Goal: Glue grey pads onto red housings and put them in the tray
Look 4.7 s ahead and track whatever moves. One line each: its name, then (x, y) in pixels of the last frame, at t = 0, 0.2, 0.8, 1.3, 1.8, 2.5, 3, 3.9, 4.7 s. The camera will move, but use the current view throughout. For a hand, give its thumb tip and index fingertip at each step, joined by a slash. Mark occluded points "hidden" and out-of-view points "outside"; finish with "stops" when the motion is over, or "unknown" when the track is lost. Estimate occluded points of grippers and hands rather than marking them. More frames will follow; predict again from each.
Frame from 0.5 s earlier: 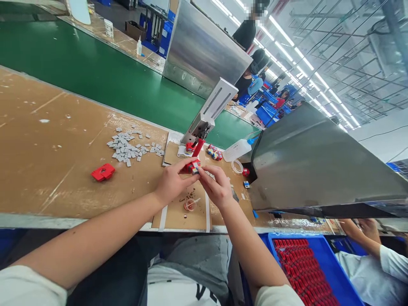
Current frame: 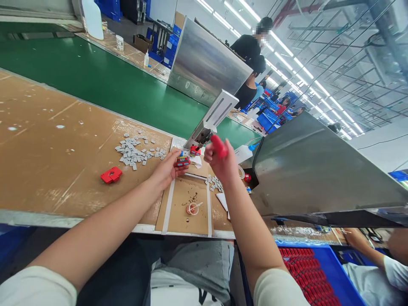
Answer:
red toy housing with blue-yellow end: (182, 160) (182, 159) (179, 158) (186, 151) (182, 145) (192, 149) stops
red toy housing with blue-yellow end: (194, 150) (194, 150) (209, 157) (217, 169) stops
red press lever handle: (219, 146) (229, 104) (227, 107) (227, 106) (227, 119) (212, 159) (212, 160) (198, 158) (200, 153)
left hand: (182, 150)/(183, 153) (180, 151)/(187, 158) (179, 148)/(181, 155) (194, 160)/(190, 152) (190, 153)/(186, 146) (200, 156)/(196, 149) (200, 156)/(198, 152) (195, 159)/(197, 152) (172, 147)/(171, 145)
right hand: (224, 138)/(202, 145) (237, 122)/(218, 118) (204, 160)/(205, 154) (229, 108)/(230, 95) (221, 123)/(220, 115) (210, 157)/(206, 151) (209, 158)/(206, 151) (201, 162)/(192, 158) (236, 226)/(233, 221)

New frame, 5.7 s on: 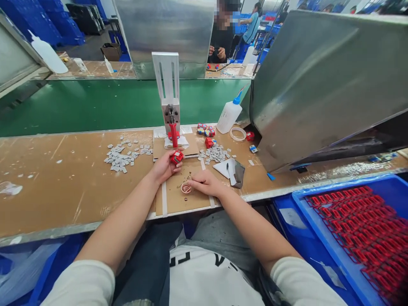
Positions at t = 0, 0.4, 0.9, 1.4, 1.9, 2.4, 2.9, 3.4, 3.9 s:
red toy housing: (177, 157) (181, 159) (183, 159) (183, 163) (188, 166) (188, 166) (185, 162) stops
thin glue applicator stick: (189, 184) (196, 176) (203, 164) (192, 186) (197, 165) (197, 172) (191, 184) stops
small grey pad: hidden hidden hidden hidden hidden hidden hidden (201, 151) (191, 161)
left hand: (179, 151)/(183, 150) (189, 163)/(188, 152) (190, 165)/(189, 159) (189, 173)/(190, 159) (192, 176)/(192, 163) (192, 176)/(192, 163) (190, 173)/(190, 159) stops
right hand: (187, 183)/(202, 187) (200, 168)/(209, 181) (210, 159)/(212, 171) (192, 178)/(204, 184) (200, 162)/(207, 171) (197, 168)/(207, 177) (206, 149)/(206, 151) (199, 151)/(201, 153) (192, 162)/(191, 163)

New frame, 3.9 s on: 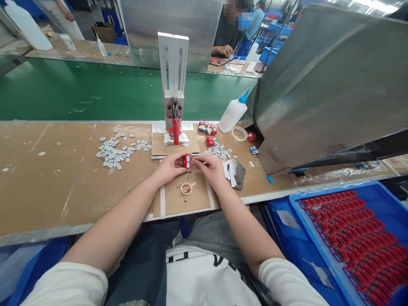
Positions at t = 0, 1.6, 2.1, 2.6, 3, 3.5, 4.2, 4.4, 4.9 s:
small grey pad: (193, 160) (190, 157) (188, 156) (183, 158) (185, 160) (186, 162) (184, 163) (184, 160) (183, 159)
right hand: (194, 161)/(192, 161) (195, 160)/(193, 161) (191, 159)/(190, 160) (187, 162)/(188, 165) (190, 164)/(189, 169) (189, 166)/(189, 173) stops

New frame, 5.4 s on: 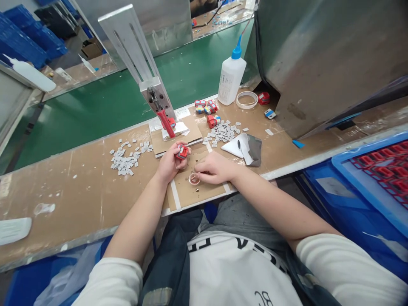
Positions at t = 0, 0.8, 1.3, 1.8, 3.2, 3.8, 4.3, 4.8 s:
red toy housing: (182, 152) (186, 158) (186, 158) (186, 157) (186, 159) (185, 157) (166, 150) (162, 151)
thin glue applicator stick: (196, 176) (196, 152) (195, 153) (194, 156) (193, 155) (193, 155) (197, 174) (196, 178)
left hand: (183, 149)/(185, 146) (186, 147)/(190, 153) (187, 147)/(190, 153) (188, 148)/(190, 153) (188, 147)/(190, 153) (186, 147)/(190, 152) (165, 138)/(171, 143) (151, 141)/(167, 142)
right hand: (195, 175)/(206, 177) (200, 148)/(213, 155) (199, 150)/(212, 156) (196, 153)/(209, 159) (196, 151)/(208, 158) (198, 152)/(211, 159) (196, 166)/(202, 166) (217, 123)/(219, 124)

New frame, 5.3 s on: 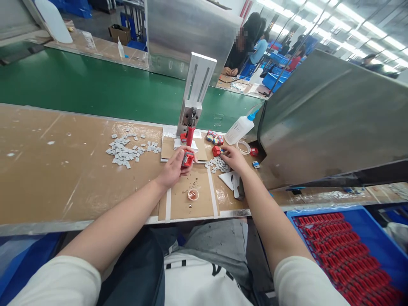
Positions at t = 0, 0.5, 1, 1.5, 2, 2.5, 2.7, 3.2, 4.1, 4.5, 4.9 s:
blue, yellow and white toy part: (256, 165) (256, 165) (240, 157) (219, 146) (206, 150) (200, 161) (201, 160) (205, 156) (194, 165) (197, 160) (198, 165)
left hand: (186, 148)/(192, 154) (186, 145)/(192, 154) (189, 145)/(194, 155) (187, 143)/(192, 154) (191, 148)/(190, 157) (187, 153)/(186, 159) (190, 151)/(189, 157) (195, 154)/(196, 167) (194, 154)/(192, 172) (199, 163)/(192, 158) (199, 169)/(191, 162)
right hand: (220, 155)/(219, 147) (220, 153)/(220, 146) (253, 164)/(250, 163) (221, 150)/(216, 142) (204, 157)/(198, 143) (198, 168)/(195, 155) (199, 167)/(197, 155) (204, 163)/(202, 148) (199, 170)/(189, 160) (199, 165)/(194, 157) (198, 170)/(193, 162)

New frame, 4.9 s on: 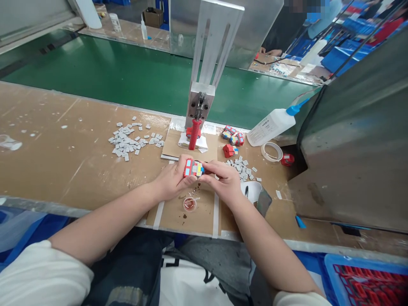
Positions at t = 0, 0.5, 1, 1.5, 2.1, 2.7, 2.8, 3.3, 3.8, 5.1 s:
red toy housing with blue-yellow end: (191, 133) (191, 133) (191, 133) (191, 133) (191, 133) (191, 133) (191, 133) (191, 133) (191, 133) (217, 184)
red toy housing with blue-yellow end: (230, 150) (230, 150) (221, 143) (219, 144) (204, 158) (224, 146) stops
red toy housing: (190, 168) (178, 158) (187, 162) (186, 162) (191, 175) (193, 167) (193, 170) (158, 142) (161, 133) (161, 132)
blue, yellow and white toy part: (200, 169) (186, 161) (192, 168) (190, 168) (192, 180) (197, 176) (198, 180) (168, 147) (171, 136) (166, 138)
red press lever handle: (194, 135) (194, 135) (194, 135) (194, 135) (194, 135) (194, 135) (194, 135) (194, 135) (215, 27) (206, 22)
left hand: (199, 177)/(192, 165) (196, 167)/(186, 157) (202, 173)/(200, 157) (199, 172)/(198, 161) (204, 168)/(201, 170) (208, 187)/(206, 166) (208, 188)/(209, 164) (183, 150)/(169, 125) (177, 138)/(167, 128) (172, 136)/(164, 121)
right hand: (197, 177)/(194, 165) (226, 148)/(237, 146) (224, 149)/(228, 136) (224, 150)/(228, 137) (208, 164)/(211, 152) (225, 146)/(233, 138) (223, 149)/(227, 137) (204, 149)/(206, 136) (223, 86)/(208, 84) (209, 201)/(218, 175)

